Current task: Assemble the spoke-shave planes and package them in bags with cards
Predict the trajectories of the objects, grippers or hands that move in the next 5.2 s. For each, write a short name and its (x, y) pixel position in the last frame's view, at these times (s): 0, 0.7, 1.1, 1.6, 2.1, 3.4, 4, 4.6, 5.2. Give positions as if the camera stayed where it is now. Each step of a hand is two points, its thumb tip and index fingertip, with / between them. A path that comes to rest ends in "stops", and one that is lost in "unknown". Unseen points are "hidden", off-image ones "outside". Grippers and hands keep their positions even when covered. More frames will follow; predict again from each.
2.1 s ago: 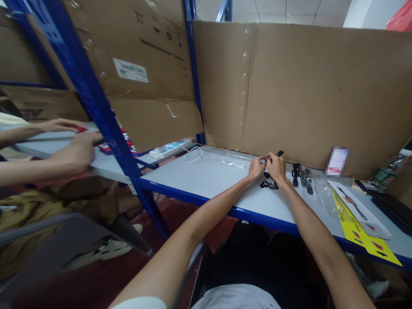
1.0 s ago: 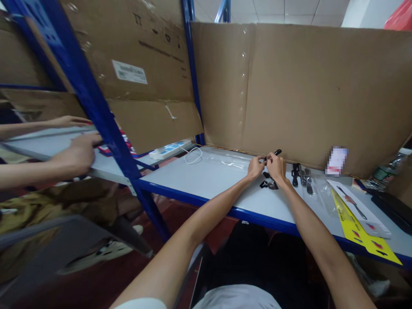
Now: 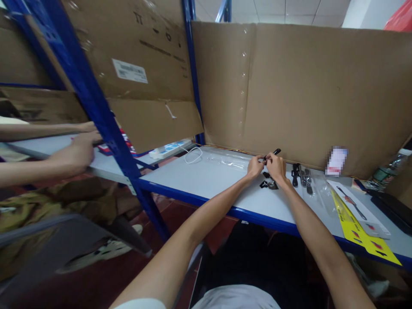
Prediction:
black spokeshave body: (265, 160) (266, 160) (266, 160) (266, 160) (266, 160) (267, 160) (270, 167) (270, 171) (271, 162)
left hand: (265, 162)/(266, 159) (266, 163)/(267, 160) (266, 163)/(266, 160) (265, 163)/(267, 160) (265, 163)/(266, 159) (266, 164)/(267, 160) (271, 170)/(273, 168) (270, 169)/(269, 171) (269, 158)/(265, 166)
right hand: (270, 160)/(266, 158) (272, 160)/(267, 158) (271, 160)/(267, 158) (270, 160)/(265, 159) (271, 161)/(268, 159) (271, 160)/(267, 159) (275, 169)/(272, 166) (274, 175)/(272, 173) (277, 178)/(274, 179)

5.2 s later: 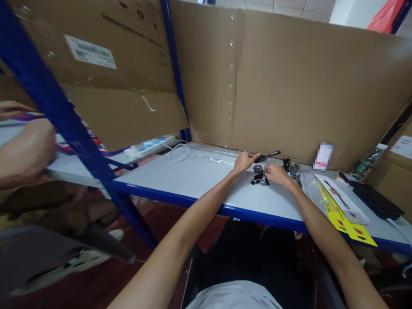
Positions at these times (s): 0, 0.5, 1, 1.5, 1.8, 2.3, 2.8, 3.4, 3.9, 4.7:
black spokeshave body: (261, 158) (251, 156) (249, 159) (248, 161) (247, 161) (245, 159) (248, 158) (248, 160) (248, 159) (249, 163)
left hand: (260, 154)/(256, 163) (252, 147)/(258, 155) (246, 151)/(255, 157) (245, 152)/(254, 157) (244, 151)/(253, 157) (247, 156)/(251, 154) (248, 151)/(250, 155) (253, 156)/(251, 157) stops
right hand: (268, 175)/(265, 175) (277, 163)/(275, 163) (256, 174)/(254, 168) (258, 175)/(258, 174) (253, 176)/(253, 177) (274, 172)/(274, 172) (263, 174)/(265, 170) (262, 177)/(264, 169) (267, 176)/(265, 165) (266, 175)/(265, 172)

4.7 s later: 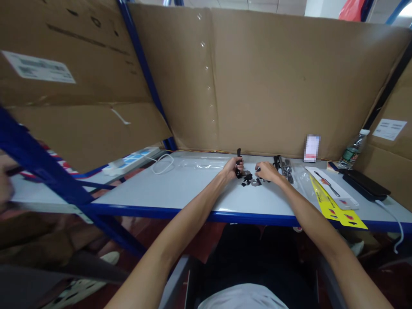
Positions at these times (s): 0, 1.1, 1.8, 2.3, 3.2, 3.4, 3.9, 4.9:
black spokeshave body: (238, 164) (252, 170) (249, 171) (251, 171) (250, 160) (250, 164) (252, 170) (247, 161)
flat steel blade: (258, 171) (258, 160) (251, 167) (253, 167) (262, 154) (262, 152) (256, 165) (260, 158)
left hand: (243, 159)/(242, 159) (257, 158)/(255, 175) (259, 174)/(252, 177) (260, 171)/(252, 177) (251, 156)/(254, 162) (255, 162)/(252, 165) (259, 178)/(256, 171) (247, 156)/(250, 164)
right hand: (257, 174)/(256, 171) (260, 159)/(258, 155) (258, 168)/(252, 167) (257, 164)/(256, 165) (264, 150)/(264, 153) (265, 148)/(265, 152) (258, 159)/(257, 162) (263, 158)/(263, 158)

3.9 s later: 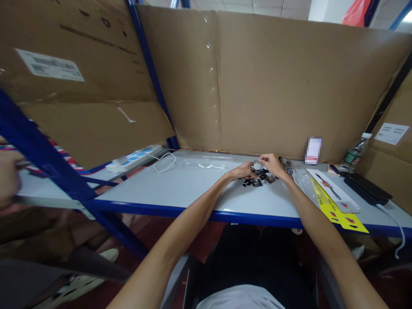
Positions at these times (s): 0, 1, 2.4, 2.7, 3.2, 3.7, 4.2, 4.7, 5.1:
black spokeshave body: (254, 171) (248, 162) (251, 160) (249, 160) (251, 161) (253, 161) (248, 161) stops
flat steel blade: (257, 166) (262, 159) (257, 160) (255, 160) (252, 160) (253, 161) (248, 160) stops
left hand: (260, 179)/(257, 171) (249, 157)/(252, 165) (248, 150)/(251, 164) (246, 148)/(251, 163) (249, 149)/(253, 165) (251, 151)/(255, 164) (249, 157)/(251, 160) (248, 161)/(250, 162) (246, 157)/(252, 162)
right hand: (259, 160)/(258, 163) (264, 159)/(264, 159) (259, 160)/(261, 160) (257, 162)/(259, 163) (255, 162)/(257, 163) (256, 162)/(257, 163) (265, 157)/(263, 159) (265, 171)/(265, 169) (262, 181)/(262, 175)

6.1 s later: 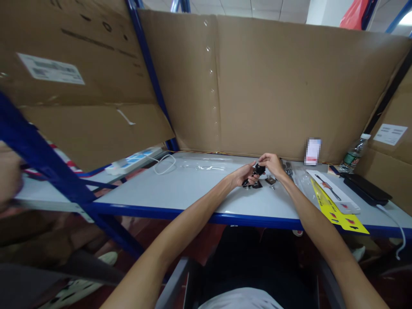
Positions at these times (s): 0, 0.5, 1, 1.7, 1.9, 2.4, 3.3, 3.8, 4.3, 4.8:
black cap iron: (259, 169) (254, 166) (249, 166) (250, 166) (251, 166) (253, 169) (254, 171) (253, 171) (254, 168) (254, 167)
small thumb screw: hidden hidden hidden (266, 170) (264, 162) (255, 164) stops
left hand: (257, 162)/(261, 170) (254, 163)/(257, 166) (247, 159)/(252, 165) (248, 161)/(253, 165) (249, 161)/(255, 166) (253, 161)/(255, 169) (256, 162)/(257, 170) (253, 163)/(256, 169) stops
right hand: (259, 164)/(258, 161) (269, 160)/(266, 159) (267, 176)/(266, 173) (267, 172)/(265, 173) (265, 162)/(264, 165) (256, 165)/(252, 163) stops

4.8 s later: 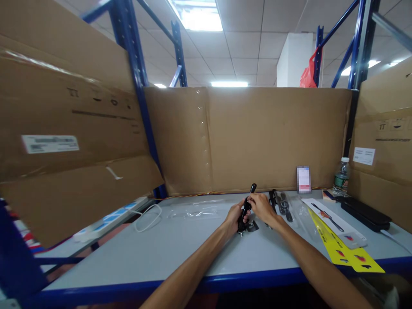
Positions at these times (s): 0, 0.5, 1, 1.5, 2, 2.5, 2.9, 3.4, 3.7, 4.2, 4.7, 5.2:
left hand: (247, 197)/(248, 205) (248, 195)/(249, 205) (251, 199)/(251, 205) (248, 199)/(251, 206) (247, 198)/(250, 203) (247, 197)/(250, 203) (248, 197)/(250, 205) (253, 199)/(253, 203) (252, 201)/(252, 205) (253, 206)/(253, 206) (253, 202)/(252, 207) (252, 201)/(252, 206)

